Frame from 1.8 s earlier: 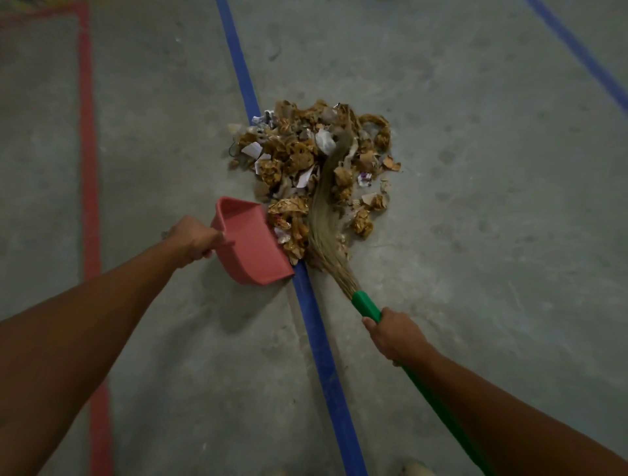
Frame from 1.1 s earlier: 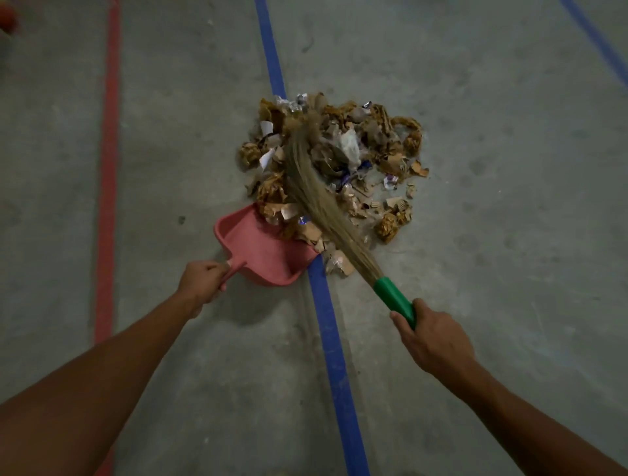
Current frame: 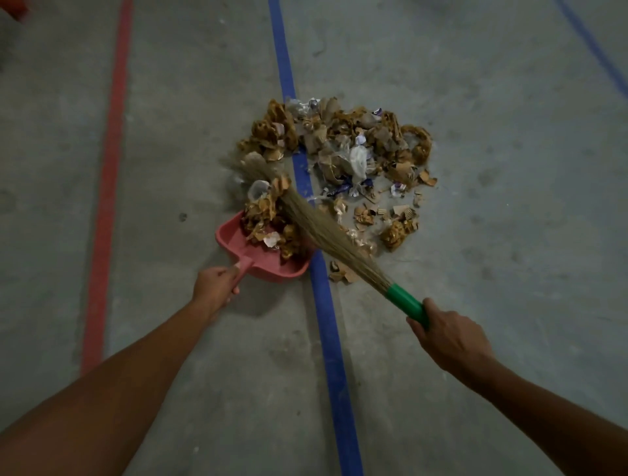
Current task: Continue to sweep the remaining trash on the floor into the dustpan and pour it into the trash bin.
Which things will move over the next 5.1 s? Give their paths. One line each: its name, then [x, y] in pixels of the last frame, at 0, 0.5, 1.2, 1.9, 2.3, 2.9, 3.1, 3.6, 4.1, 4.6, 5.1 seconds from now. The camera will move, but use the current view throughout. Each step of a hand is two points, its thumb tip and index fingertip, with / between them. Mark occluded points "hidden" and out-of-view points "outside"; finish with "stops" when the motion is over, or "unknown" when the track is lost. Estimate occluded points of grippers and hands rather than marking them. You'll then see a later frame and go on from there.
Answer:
pink plastic dustpan: [261, 251] [231, 262] [233, 252] [288, 201] [396, 171] outside hidden hidden hidden hidden hidden
grass broom with green handle: [391, 291] [389, 226] [365, 279] [448, 278] outside hidden hidden hidden hidden hidden hidden
left hand: [241, 261]/[239, 283] [207, 277]/[204, 302] [205, 270]/[210, 283] [259, 231]/[267, 243] [350, 210]/[363, 240] outside unknown
right hand: [410, 315]/[423, 312] [406, 246]/[417, 245] [391, 300]/[393, 277] [472, 313]/[486, 306] outside unknown

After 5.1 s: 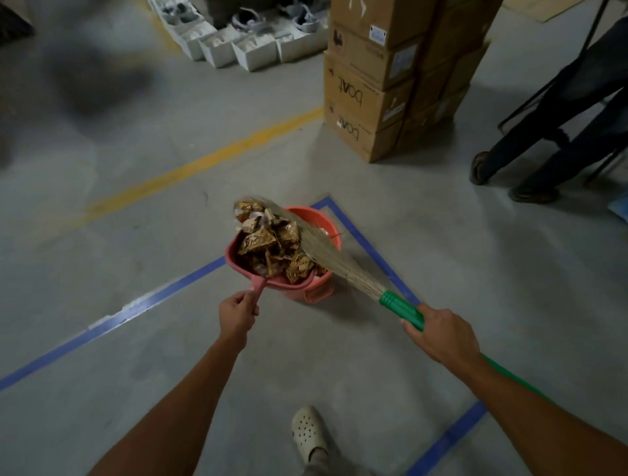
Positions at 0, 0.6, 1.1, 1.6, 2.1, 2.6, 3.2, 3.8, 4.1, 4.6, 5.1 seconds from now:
pink plastic dustpan: [270, 262] [275, 250] [271, 243] [278, 247] [276, 255] [243, 306] outside outside outside outside outside
grass broom with green handle: [386, 297] [367, 277] [374, 261] [379, 257] [375, 269] [329, 275] outside outside outside outside outside
left hand: [252, 294]/[260, 302] [277, 257]/[271, 268] [279, 268]/[277, 263] [285, 264]/[277, 260] [273, 261]/[264, 278] [240, 325]/[250, 359] outside outside outside outside outside
right hand: [402, 321]/[418, 315] [377, 292]/[389, 291] [395, 277]/[395, 267] [403, 268]/[403, 261] [391, 289]/[399, 287] [347, 298]/[355, 289] outside outside outside outside outside

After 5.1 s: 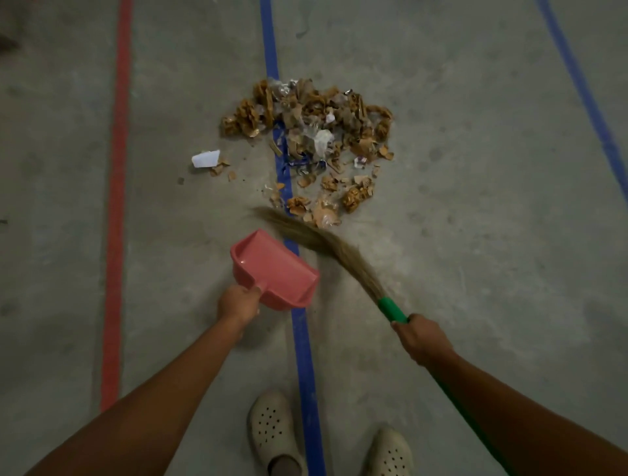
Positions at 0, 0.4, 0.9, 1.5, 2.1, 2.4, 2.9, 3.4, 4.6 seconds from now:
pink plastic dustpan: [274, 271] [290, 222] [279, 198] [280, 187] [345, 110] [375, 101] [353, 121] [299, 107] [264, 174]
grass broom with green handle: [385, 303] [385, 252] [412, 234] [356, 227] [438, 177] [475, 168] [414, 175] [427, 134] [362, 174]
pile of paper and plastic scraps: [314, 137] [316, 127] [313, 125] [308, 114] [327, 72] [327, 72] [320, 86] [319, 64] [269, 115]
left hand: [263, 282]/[261, 307] [279, 232]/[276, 253] [272, 207]/[267, 228] [272, 201]/[271, 227] [336, 125]/[332, 155] [366, 112]/[359, 139] [345, 133]/[339, 158] [290, 140]/[289, 166] [250, 180]/[250, 197]
right hand: [393, 320]/[405, 330] [392, 272]/[403, 283] [407, 252]/[408, 269] [358, 244]/[367, 252] [439, 199]/[446, 212] [466, 184]/[472, 198] [417, 189]/[428, 196] [429, 152]/[439, 162] [375, 182]/[384, 181]

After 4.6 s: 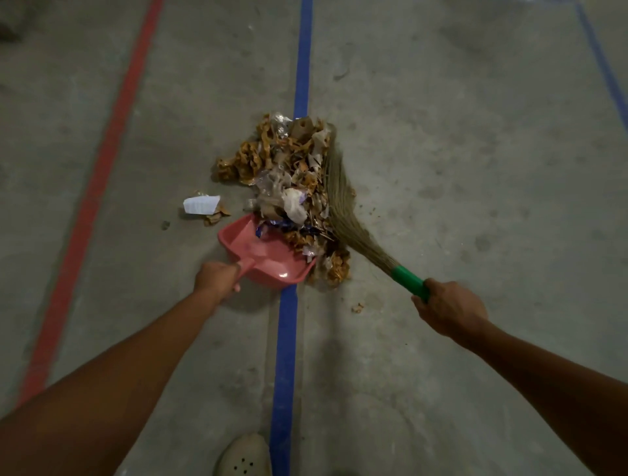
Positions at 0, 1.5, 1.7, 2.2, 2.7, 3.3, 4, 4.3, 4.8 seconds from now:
pink plastic dustpan: [266, 252] [294, 191] [305, 162] hidden hidden hidden hidden hidden hidden
grass broom with green handle: [398, 274] [462, 298] [535, 327] hidden hidden hidden hidden hidden hidden
pile of paper and plastic scraps: [286, 186] [271, 138] [282, 98] hidden hidden hidden hidden hidden hidden
left hand: [247, 259]/[242, 282] [267, 227]/[274, 240] [259, 217]/[268, 240] unknown
right hand: [415, 292]/[426, 289] [490, 338]/[505, 332] [585, 394]/[599, 383] unknown

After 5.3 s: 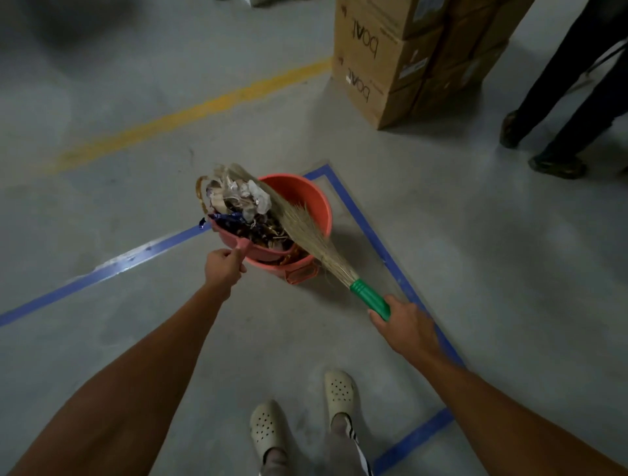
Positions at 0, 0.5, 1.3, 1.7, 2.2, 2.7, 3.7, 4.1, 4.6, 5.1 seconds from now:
pink plastic dustpan: [253, 233] [255, 236] [252, 214] [254, 222] [187, 251] [15, 461] hidden hidden hidden outside
grass broom with green handle: [357, 286] [351, 266] [353, 252] [352, 257] [330, 269] [195, 377] outside hidden outside outside
pile of paper and plastic scraps: [245, 208] [264, 217] [292, 241] [292, 241] [292, 241] [292, 241] hidden hidden hidden hidden
left hand: [247, 241]/[245, 266] [256, 232]/[249, 240] [252, 220]/[242, 223] [246, 232]/[238, 251] [190, 288]/[203, 334] outside unknown
right hand: [371, 308]/[386, 307] [363, 286]/[375, 284] [365, 273]/[378, 271] [360, 280]/[376, 284] [346, 304]/[365, 307] [230, 411]/[253, 384] outside unknown

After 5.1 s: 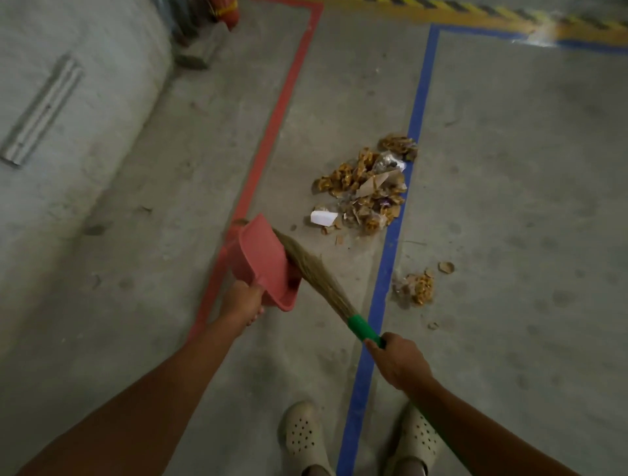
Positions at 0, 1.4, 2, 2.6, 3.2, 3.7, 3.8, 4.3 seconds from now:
pink plastic dustpan: [265, 263] [387, 311] [439, 372] [467, 396] [452, 327] [452, 328] [452, 329] [387, 332]
grass broom with green handle: [355, 322] [506, 377] [545, 406] [590, 401] [547, 336] [549, 353] [543, 364] [454, 371]
left hand: [262, 278]/[260, 301] [383, 325]/[380, 344] [436, 390]/[442, 409] [465, 415]/[477, 431] [448, 344]/[457, 357] [453, 347]/[457, 365] [448, 350]/[453, 368] [384, 349]/[386, 369]
right hand: [364, 338]/[374, 350] [532, 400]/[533, 406] [573, 431]/[573, 439] [616, 416]/outside [566, 353]/[573, 362] [552, 368]/[550, 391] [543, 375]/[541, 400] [454, 380]/[449, 395]

